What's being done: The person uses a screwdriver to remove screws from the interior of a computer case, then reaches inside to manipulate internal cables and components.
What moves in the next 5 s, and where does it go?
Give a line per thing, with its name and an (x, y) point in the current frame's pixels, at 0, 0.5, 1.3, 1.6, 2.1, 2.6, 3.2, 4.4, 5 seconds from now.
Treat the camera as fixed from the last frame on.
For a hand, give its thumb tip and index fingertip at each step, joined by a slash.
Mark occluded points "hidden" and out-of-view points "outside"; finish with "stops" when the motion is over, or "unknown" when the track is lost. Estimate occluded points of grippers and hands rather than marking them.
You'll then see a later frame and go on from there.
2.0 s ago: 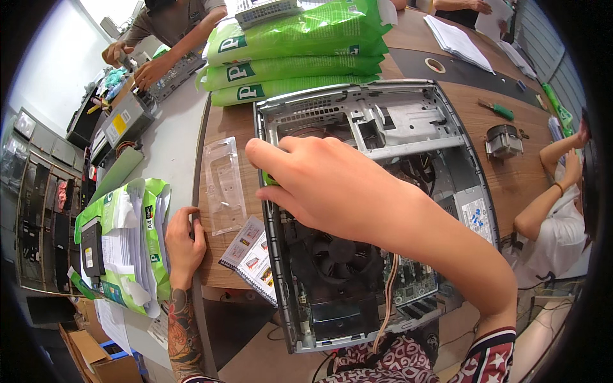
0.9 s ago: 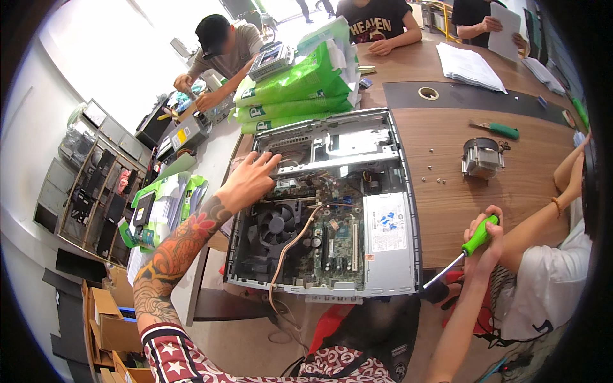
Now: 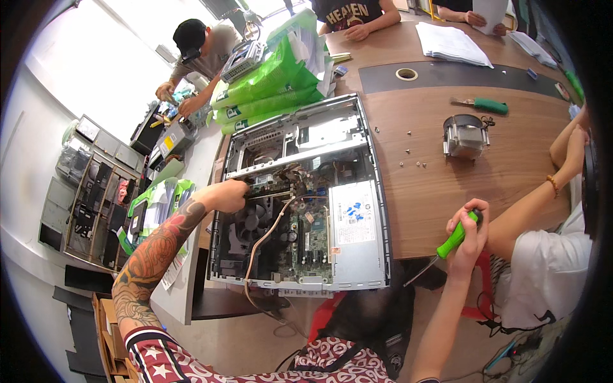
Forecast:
green-handled screwdriver: (445, 249) (448, 254) (445, 256) (446, 255) (449, 254) (440, 250) (484, 205) (229, 167) (228, 174)
left hand: (236, 199)/(245, 195) (247, 192)/(250, 194) (249, 191)/(248, 192) (251, 190)/(249, 191) (249, 193)/(245, 194) (245, 191)/(246, 190) (204, 204)/(211, 201) (213, 202)/(215, 197) (214, 202)/(216, 198)
right hand: (465, 213)/(468, 205) (467, 217)/(469, 210) (457, 218)/(460, 209) (458, 217)/(461, 208) (458, 217)/(460, 207) (456, 210)/(457, 203) (511, 173)/(492, 168) (225, 177)/(226, 160) (222, 182)/(225, 168)

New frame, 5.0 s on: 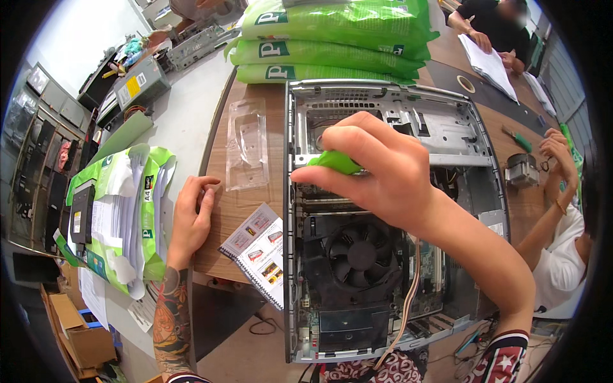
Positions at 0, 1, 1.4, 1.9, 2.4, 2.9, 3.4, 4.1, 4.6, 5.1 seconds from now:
green-handled screwdriver: (330, 163) (317, 163) (298, 168) (313, 157) (301, 163) (326, 153) (323, 152) (318, 162) (324, 155) (323, 155)
right hand: (305, 175)/(327, 149) (300, 169)/(323, 149) (289, 169)/(297, 151) (295, 151)/(326, 154) (319, 168)/(315, 151) (316, 151)/(336, 143) (310, 151)/(333, 145) (310, 157)/(334, 156) (306, 154)/(332, 145) (312, 147)/(334, 143)

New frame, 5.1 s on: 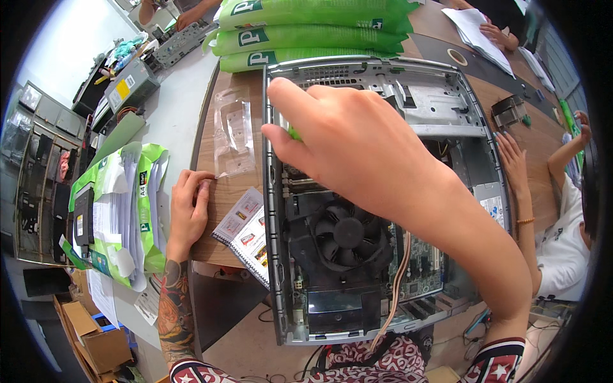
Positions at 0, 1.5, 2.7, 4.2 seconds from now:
right hand: (283, 126)/(305, 120) (269, 141)/(245, 108) (290, 154)/(297, 139) (278, 135)/(312, 116)

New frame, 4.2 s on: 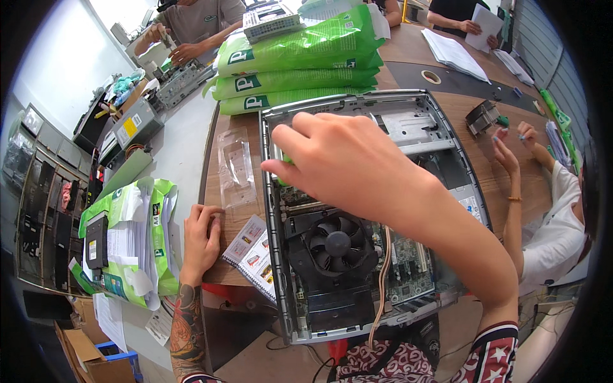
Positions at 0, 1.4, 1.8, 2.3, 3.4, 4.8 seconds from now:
green-handled screwdriver: (286, 158) hidden (301, 179) (485, 136) (472, 151) (466, 151)
right hand: (275, 168)/(300, 152) (282, 179)/(272, 158) (320, 175)/(293, 160) (512, 145)/(508, 130) (495, 154)/(491, 145) (492, 151)/(487, 144)

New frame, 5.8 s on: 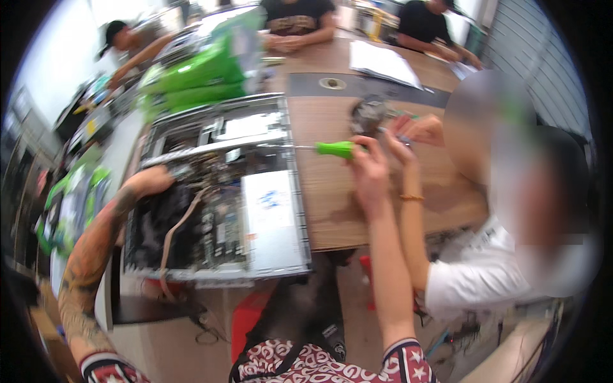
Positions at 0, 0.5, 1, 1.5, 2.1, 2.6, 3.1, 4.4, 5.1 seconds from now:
green-handled screwdriver: (322, 148) (314, 150) (312, 150) (315, 151) (320, 153) (323, 151) (323, 151) (328, 150) (404, 186)
left hand: (165, 183)/(163, 186) (157, 181)/(157, 182) (157, 181)/(157, 180) (154, 186)/(154, 186) (170, 184)/(168, 188) (170, 183)/(167, 183) (169, 181)/(167, 184) (164, 188)/(166, 188) (305, 137)/(301, 139)
right hand: (354, 149)/(352, 143) (348, 148)/(344, 143) (345, 147)/(342, 142) (349, 147)/(346, 142) (354, 149)/(350, 144) (355, 148)/(351, 142) (356, 148)/(352, 142) (361, 147)/(356, 140) (423, 206)/(420, 195)

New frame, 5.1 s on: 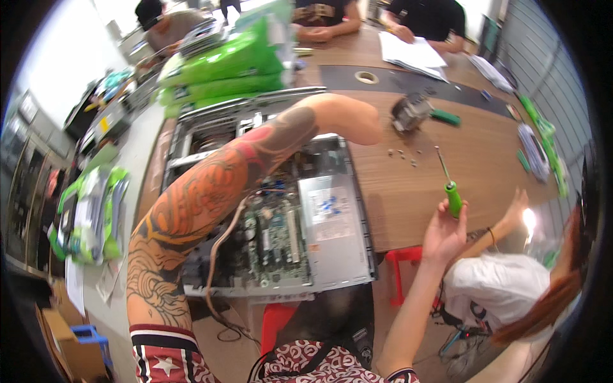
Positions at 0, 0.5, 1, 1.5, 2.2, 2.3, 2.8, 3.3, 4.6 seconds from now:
green-handled screwdriver: (451, 189) (455, 193) (457, 193) (458, 190) (255, 86) (250, 86) (250, 108) (257, 115) (260, 122)
left hand: (367, 136)/(358, 137) (404, 156)/(395, 156) (256, 136)/(277, 136) (253, 183)/(268, 168) (242, 187)/(259, 176) (239, 187)/(257, 176) stops
right hand: (468, 209)/(465, 199) (471, 215)/(471, 207) (472, 215)/(469, 204) (473, 208)/(470, 197) (245, 61)/(261, 46) (231, 59)/(250, 50) (222, 69)/(244, 74) (233, 79)/(253, 89) (239, 80)/(249, 80)

